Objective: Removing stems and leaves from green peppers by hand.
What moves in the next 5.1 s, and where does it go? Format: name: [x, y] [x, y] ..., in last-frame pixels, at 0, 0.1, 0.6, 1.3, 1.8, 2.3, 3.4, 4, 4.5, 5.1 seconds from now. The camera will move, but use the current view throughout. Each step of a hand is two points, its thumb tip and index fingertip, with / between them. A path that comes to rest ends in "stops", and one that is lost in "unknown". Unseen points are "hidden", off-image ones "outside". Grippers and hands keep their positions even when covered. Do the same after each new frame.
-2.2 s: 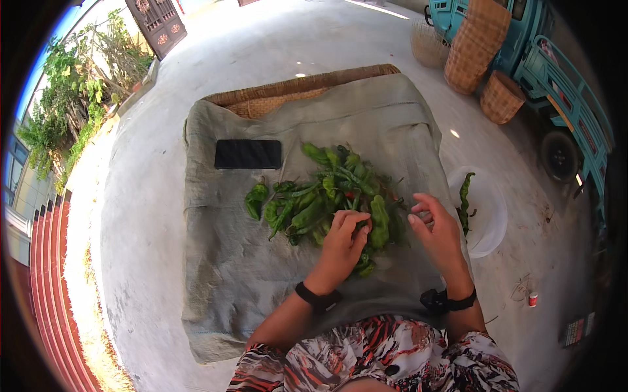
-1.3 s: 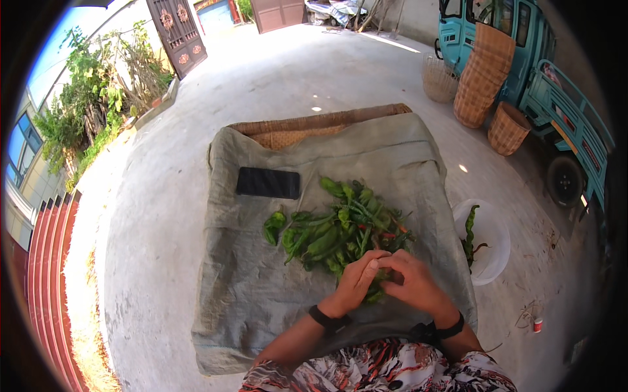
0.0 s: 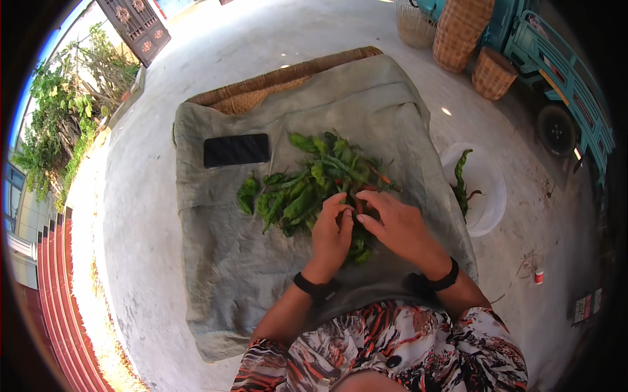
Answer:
green pepper with reddish tip: hidden hidden [382, 185] [410, 201] [484, 169] hidden hidden hidden hidden hidden
slim green pepper: hidden hidden hidden hidden hidden [371, 209] [395, 194] hidden hidden hidden
dark green pepper: hidden hidden hidden hidden hidden hidden hidden hidden [355, 218] [459, 168]
left hand: [351, 213]/[346, 196] [350, 213]/[345, 195] [351, 211]/[344, 197] [364, 221]/[369, 209] [344, 209]/[337, 201] [355, 213]/[354, 204] [336, 202]/[332, 193] [352, 209]/[350, 201] [338, 215]/[342, 206] [287, 190]/[286, 181]
right hand: [365, 218]/[366, 195] [364, 214]/[362, 194] [402, 218]/[393, 202] [479, 196]/[473, 182] [513, 175]/[512, 162] [392, 214]/[390, 194] [406, 219]/[408, 209] [434, 196]/[427, 192] [380, 239]/[378, 212] [461, 182]/[445, 173]

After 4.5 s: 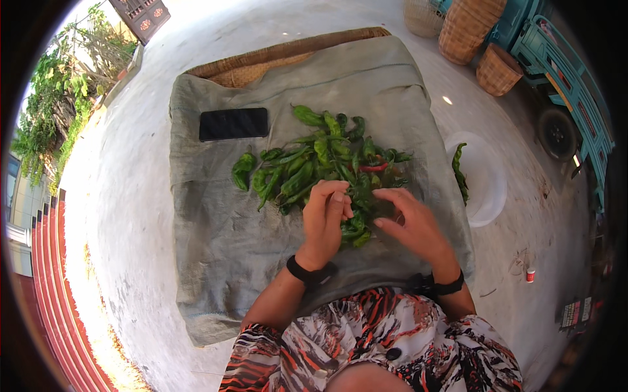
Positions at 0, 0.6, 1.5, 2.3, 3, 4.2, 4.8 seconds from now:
stubby wrinkled green pepper: [242, 171] [242, 171] [289, 146] [357, 195] [365, 186] [474, 159] hidden
dark green pepper: [357, 199] [465, 157] hidden hidden hidden hidden hidden
curved green pepper: hidden hidden [299, 167] [376, 178] [476, 151] hidden hidden
plump smooth green pepper: hidden hidden hidden hidden hidden [294, 171] [359, 190]
left hand: [340, 196]/[344, 185] [286, 167]/[285, 157] [308, 172]/[291, 159] [367, 208]/[355, 181] [339, 191]/[342, 186] [292, 185]/[284, 174] [340, 190]/[338, 181]
right hand: [381, 223]/[380, 195] [465, 171]/[449, 161] [452, 179]/[446, 171] [398, 196]/[397, 185] [487, 174]/[483, 163] [485, 174]/[476, 165] [391, 193]/[387, 177]

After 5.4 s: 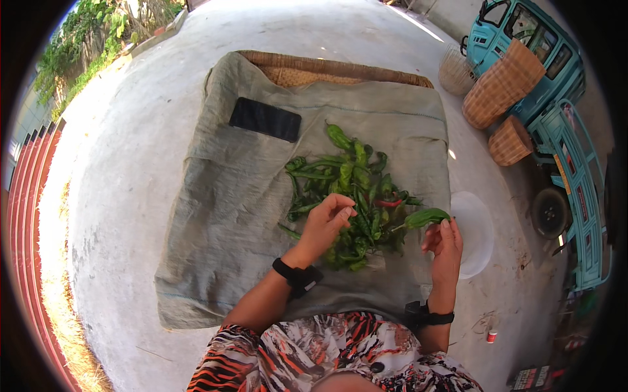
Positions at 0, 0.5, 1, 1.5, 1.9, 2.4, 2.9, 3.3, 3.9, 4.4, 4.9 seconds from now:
long twisted light green pepper: [339, 138] [339, 138] [339, 138] [349, 139] [350, 201] [367, 222] [445, 201] [430, 196] [385, 228] [450, 214] hidden
left hand: [349, 208]/[353, 204] [347, 211]/[351, 208] [348, 214]/[351, 208] [347, 206]/[349, 203] [328, 193]/[339, 196] [317, 189]/[344, 199] [328, 197]/[338, 199] [337, 205]/[345, 203] [334, 203]/[352, 215] [334, 199]/[344, 208] [331, 198]/[340, 205]
right hand: [441, 223]/[431, 219] [445, 201]/[443, 189] [357, 151]/[361, 137] [359, 153]/[368, 147] [375, 214]/[375, 199] [380, 235]/[388, 220] [463, 225]/[457, 219] [453, 234]/[455, 220] [427, 235]/[422, 222] [483, 241]/[481, 224] [429, 227]/[436, 205]

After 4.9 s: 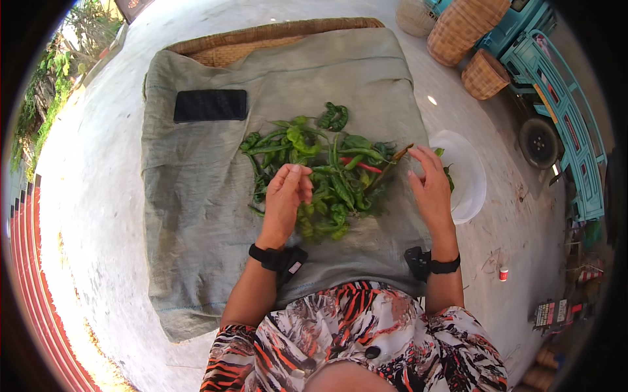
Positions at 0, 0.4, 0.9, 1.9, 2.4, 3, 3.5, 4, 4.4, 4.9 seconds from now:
thin green and orange pepper: [394, 160] [386, 177] [360, 186] [409, 187] stops
bumpy light green pepper: [302, 141] [302, 141] [302, 141] [305, 145] [310, 178] [460, 137] hidden hidden hidden hidden
curled dark green pepper: [333, 118] [333, 118] [333, 118] [333, 118] [333, 118] [333, 118] [333, 118] [335, 123] [329, 162] [329, 189]
left hand: [295, 168]/[308, 172] [300, 168]/[312, 173] [331, 187]/[335, 179] [313, 180]/[308, 177] [284, 167]/[294, 166] [302, 173]/[299, 165] [311, 185]/[306, 168] [315, 185]/[309, 169] [312, 178]/[305, 163] [298, 173]/[310, 171]
right hand: [413, 176]/[415, 150] [401, 179]/[401, 166] [376, 179]/[376, 167] [312, 165]/[311, 151] [324, 191]/[322, 177] [453, 155]/[463, 137] [378, 143]/[373, 122] [347, 127]/[331, 115] [342, 176]/[330, 145] [336, 214]/[332, 185]

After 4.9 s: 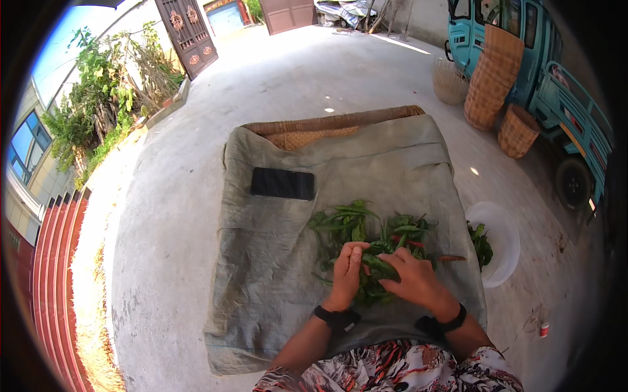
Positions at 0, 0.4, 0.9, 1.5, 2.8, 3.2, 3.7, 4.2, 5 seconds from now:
curled dark green pepper: [381, 261] [386, 253] [432, 242] hidden hidden hidden hidden hidden hidden
long green pepper with dark tip: hidden hidden hidden hidden hidden hidden hidden [424, 254] [453, 236]
left hand: [356, 247]/[366, 246] [350, 247]/[359, 242] [355, 248]/[360, 241] [386, 270]/[386, 257] [345, 232]/[322, 200] [363, 236]/[346, 214] [392, 262]/[404, 237] [393, 267]/[399, 231] [421, 276]/[417, 276]
right hand: [385, 282]/[383, 258] [397, 268]/[399, 250] [425, 260]/[431, 248] [412, 277]/[421, 260] [456, 246]/[446, 241] [454, 247]/[444, 241] [436, 260]/[435, 243] [433, 273]/[440, 247] [449, 250]/[439, 243]

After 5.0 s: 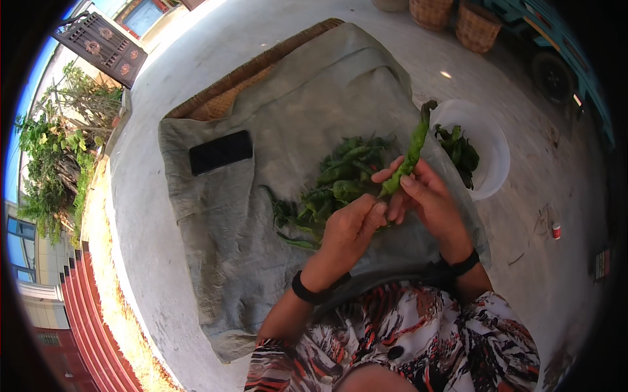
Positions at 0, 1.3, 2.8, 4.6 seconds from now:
left hand: [384, 209]/[383, 208] [367, 211]/[354, 190] [345, 204]/[341, 190] [324, 201]/[341, 199]
right hand: [411, 172]/[397, 165] [386, 205]/[379, 190] [383, 205]/[382, 184] [400, 202]/[397, 197]

